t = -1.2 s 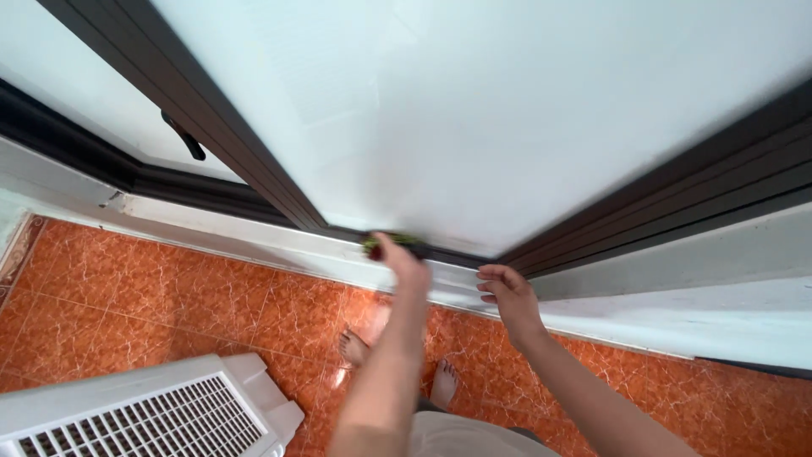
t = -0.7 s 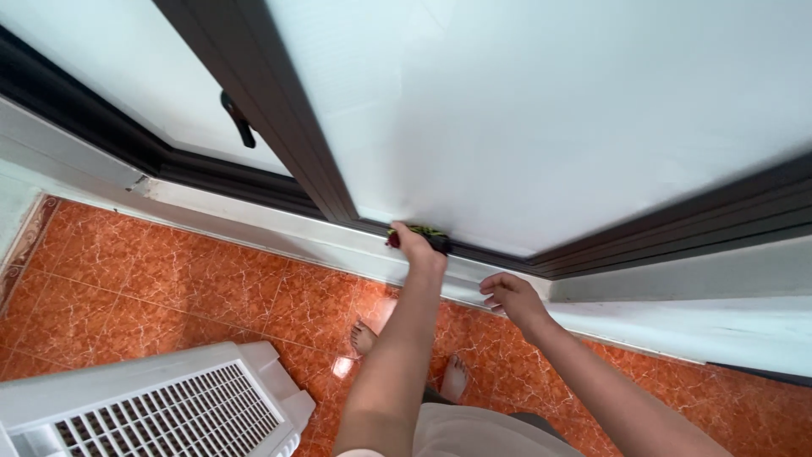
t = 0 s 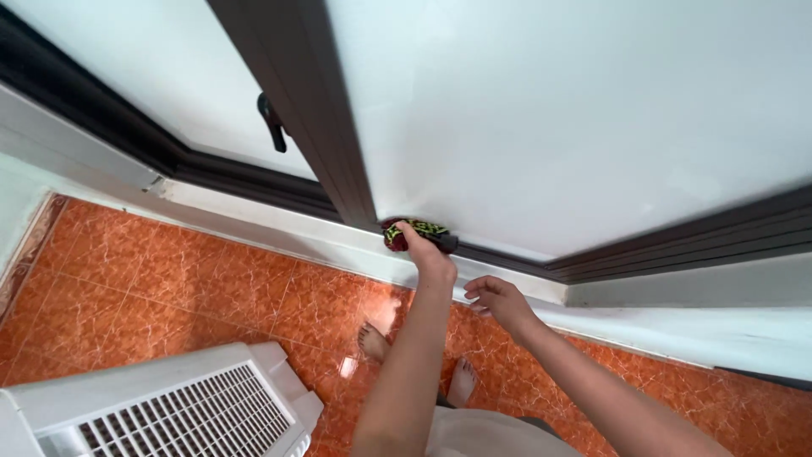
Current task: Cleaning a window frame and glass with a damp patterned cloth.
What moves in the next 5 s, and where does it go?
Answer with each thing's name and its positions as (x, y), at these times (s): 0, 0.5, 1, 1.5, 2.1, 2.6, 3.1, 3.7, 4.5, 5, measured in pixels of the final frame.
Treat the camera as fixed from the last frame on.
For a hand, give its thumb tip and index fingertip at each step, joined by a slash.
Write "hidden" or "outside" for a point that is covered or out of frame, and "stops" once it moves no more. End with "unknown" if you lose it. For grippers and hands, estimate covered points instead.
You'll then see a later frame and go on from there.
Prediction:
patterned maroon, green and black cloth: (419, 235) (360, 221) (333, 202) outside (566, 124) hidden hidden outside (588, 267) (566, 276)
left hand: (397, 224)/(409, 219) (332, 210)/(346, 196) (300, 186)/(306, 184) outside unknown
right hand: (480, 294)/(468, 291) (472, 294)/(459, 290) (478, 295)/(460, 292) (509, 289)/(483, 274) unknown

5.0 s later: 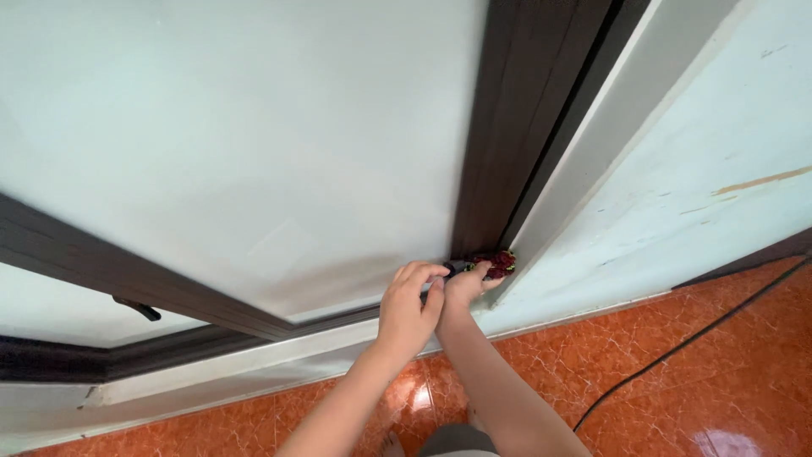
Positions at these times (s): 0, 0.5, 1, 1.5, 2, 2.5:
patterned maroon, green and black cloth: (485, 264) (473, 280) (470, 278) (463, 297) (383, 310) (415, 306)
left hand: (437, 283)/(443, 273) (452, 289)/(456, 278) (451, 301)/(450, 291) (428, 320)/(426, 311) (359, 347)/(359, 337) (355, 356)/(358, 348)
right hand: (486, 264)/(500, 272) (483, 268)/(472, 253) (500, 262)/(472, 249) (484, 287)/(473, 274) (395, 300)/(384, 298) (414, 310)/(429, 301)

